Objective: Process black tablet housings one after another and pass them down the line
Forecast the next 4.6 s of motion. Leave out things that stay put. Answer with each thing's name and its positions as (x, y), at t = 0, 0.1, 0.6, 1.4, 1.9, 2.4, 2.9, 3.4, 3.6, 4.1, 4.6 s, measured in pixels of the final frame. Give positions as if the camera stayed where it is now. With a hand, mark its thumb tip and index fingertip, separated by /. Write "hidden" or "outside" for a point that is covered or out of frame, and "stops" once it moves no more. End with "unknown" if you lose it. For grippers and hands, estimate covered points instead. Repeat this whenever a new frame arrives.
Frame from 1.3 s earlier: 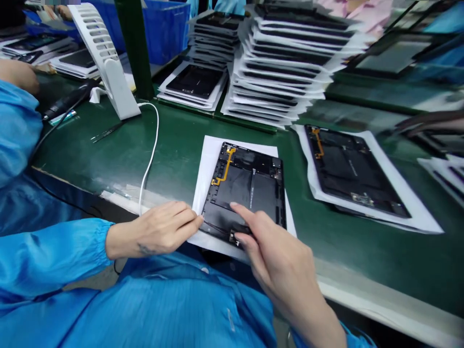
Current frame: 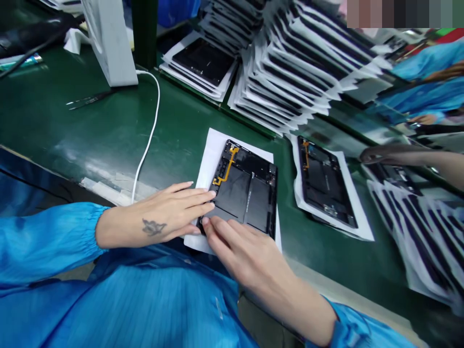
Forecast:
black tweezers: hidden hidden hidden (233, 305) (251, 305) (250, 243) (248, 250) (279, 280) (263, 292) (259, 296) (223, 266)
left hand: (203, 228)/(218, 210) (203, 228)/(218, 210) (200, 229)/(217, 210) (187, 224)/(205, 219) (195, 231)/(208, 222) (200, 246)/(215, 224) (193, 231)/(206, 224) (213, 238)/(216, 228) (216, 236)/(216, 231) (214, 236)/(220, 229) (204, 250)/(199, 240)
right hand: (215, 237)/(206, 232) (216, 237)/(208, 235) (213, 233)/(204, 233) (212, 265)/(210, 253) (233, 261)/(230, 251) (228, 226)/(217, 229) (224, 233)/(214, 236) (248, 250)/(238, 249) (238, 258)/(228, 253) (234, 260)/(225, 254) (232, 246)/(214, 240)

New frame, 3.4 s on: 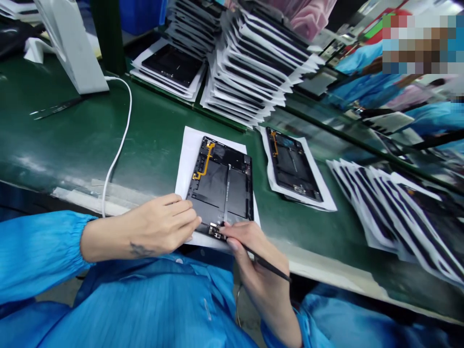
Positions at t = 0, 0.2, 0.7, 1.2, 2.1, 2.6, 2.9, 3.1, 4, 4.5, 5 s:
black tablet housing on white sheet: (222, 186) (222, 186) (222, 186) (222, 186) (210, 179) outside (182, 38) (174, 57) stops
black tablet housing on white sheet: (293, 164) (293, 164) (293, 164) (293, 164) (293, 164) (293, 164) (293, 164) (293, 164) (293, 160) (306, 155) (242, 180)
black tweezers: (255, 255) (243, 270) (240, 274) (208, 254) (189, 234) (243, 211) (256, 204) (262, 201) (287, 188) (301, 185) (280, 215)
left hand: (195, 229)/(199, 220) (198, 228)/(200, 223) (197, 227)/(202, 221) (187, 242)/(183, 234) (191, 151)/(187, 169) outside unknown
right hand: (228, 235)/(218, 235) (221, 244)/(210, 241) (217, 247)/(208, 242) (214, 234)/(197, 231) (195, 214)/(184, 225) (240, 197)/(233, 204) unknown

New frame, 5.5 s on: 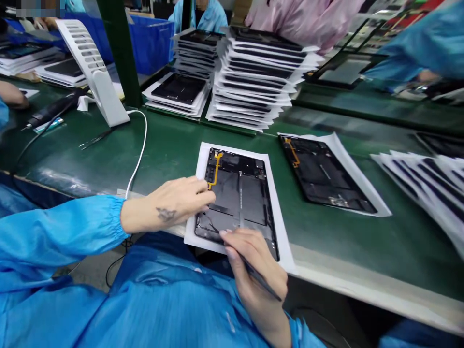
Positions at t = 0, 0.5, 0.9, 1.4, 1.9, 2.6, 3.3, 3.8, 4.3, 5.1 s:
black tweezers: (250, 268) (278, 266) (222, 246) (219, 247) (207, 261) (224, 254) hidden hidden hidden (294, 283)
left hand: (204, 201)/(204, 202) (213, 215)/(208, 220) (207, 218)/(210, 215) (204, 220)/(206, 224) (194, 226)/(197, 227) (189, 235)/(197, 226) (195, 227)/(208, 208) (196, 229)/(210, 212) (197, 228)/(209, 211) (183, 223)/(197, 218)
right hand: (229, 246)/(217, 237) (253, 245)/(236, 234) (217, 229)/(210, 237) (218, 228)/(208, 229) (209, 237)/(199, 227) (211, 247)/(206, 219) (218, 230)/(199, 220) (209, 236)/(202, 234) (208, 240)/(205, 242) (286, 266)/(233, 241)

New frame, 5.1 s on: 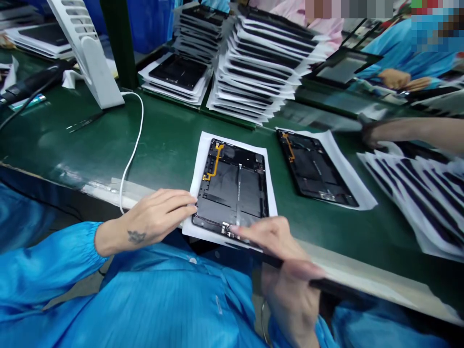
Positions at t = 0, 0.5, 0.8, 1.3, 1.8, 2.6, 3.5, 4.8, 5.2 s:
black tweezers: (297, 274) (248, 258) (247, 262) (235, 277) (276, 246) hidden hidden (265, 260) (237, 268)
left hand: (182, 214)/(196, 209) (184, 222)/(195, 217) (180, 216)/(197, 212) (173, 217)/(198, 212) (172, 217)/(196, 213) (197, 226)/(213, 198) (196, 224)/(208, 197) (183, 207)/(202, 201) (174, 202)/(196, 195)
right hand: (291, 258)/(234, 233) (226, 243)/(220, 234) (225, 245)/(219, 236) (221, 250)/(213, 239) (257, 248)/(262, 205) (211, 223)/(196, 215) (216, 221)/(207, 209) (238, 245)/(227, 236) (222, 247)/(206, 232)

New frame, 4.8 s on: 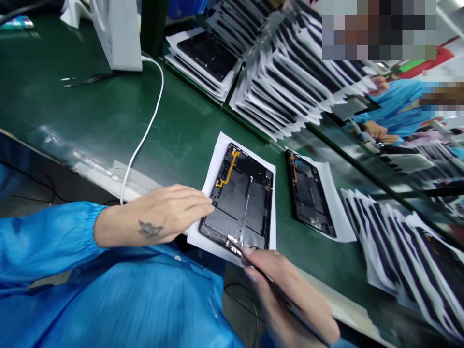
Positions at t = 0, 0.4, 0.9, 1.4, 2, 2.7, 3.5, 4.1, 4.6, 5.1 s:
black tablet housing on white sheet: (240, 201) (240, 201) (240, 201) (240, 201) (240, 201) (240, 201) (240, 201) (236, 188) (237, 1) (222, 42)
black tweezers: (279, 293) (243, 291) (229, 287) (259, 304) (251, 253) (274, 271) (237, 257) (210, 247) hidden hidden
left hand: (192, 213)/(214, 210) (183, 205)/(209, 202) (187, 219)/(208, 222) (195, 226)/(212, 225) (206, 236)/(217, 225) (209, 234)/(221, 228) (196, 211)/(220, 223) (253, 163)/(233, 169) outside outside
right hand: (245, 265)/(239, 257) (223, 261)/(215, 247) (216, 256)/(214, 245) (238, 265)/(236, 254) (228, 234)/(218, 235) (250, 251)/(240, 249) (253, 266)/(237, 252) (227, 229)/(212, 231) unknown

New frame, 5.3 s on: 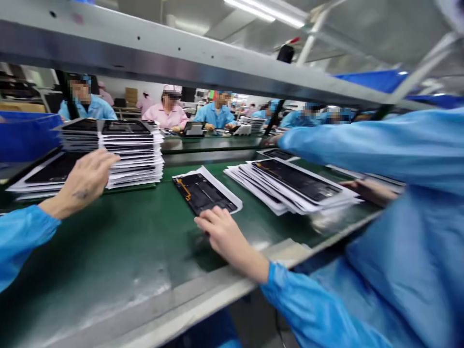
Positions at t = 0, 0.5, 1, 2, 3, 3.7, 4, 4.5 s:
black tablet housing on white sheet: (204, 193) (203, 193) (211, 176) (154, 249) (141, 264) stops
black tweezers: hidden (212, 227) (199, 251) (150, 344) outside outside outside outside
left hand: (105, 171)/(117, 159) (173, 201)/(190, 199) (212, 189)/(211, 192) (119, 292)/(121, 287) (107, 308)/(104, 324) (80, 335)/(87, 329) (88, 338)/(94, 335) outside
right hand: (207, 231)/(193, 228) (210, 217)/(210, 216) (230, 187)/(229, 187) (145, 302)/(135, 307) outside/(107, 346) (102, 333)/outside (100, 333)/outside (116, 345)/outside

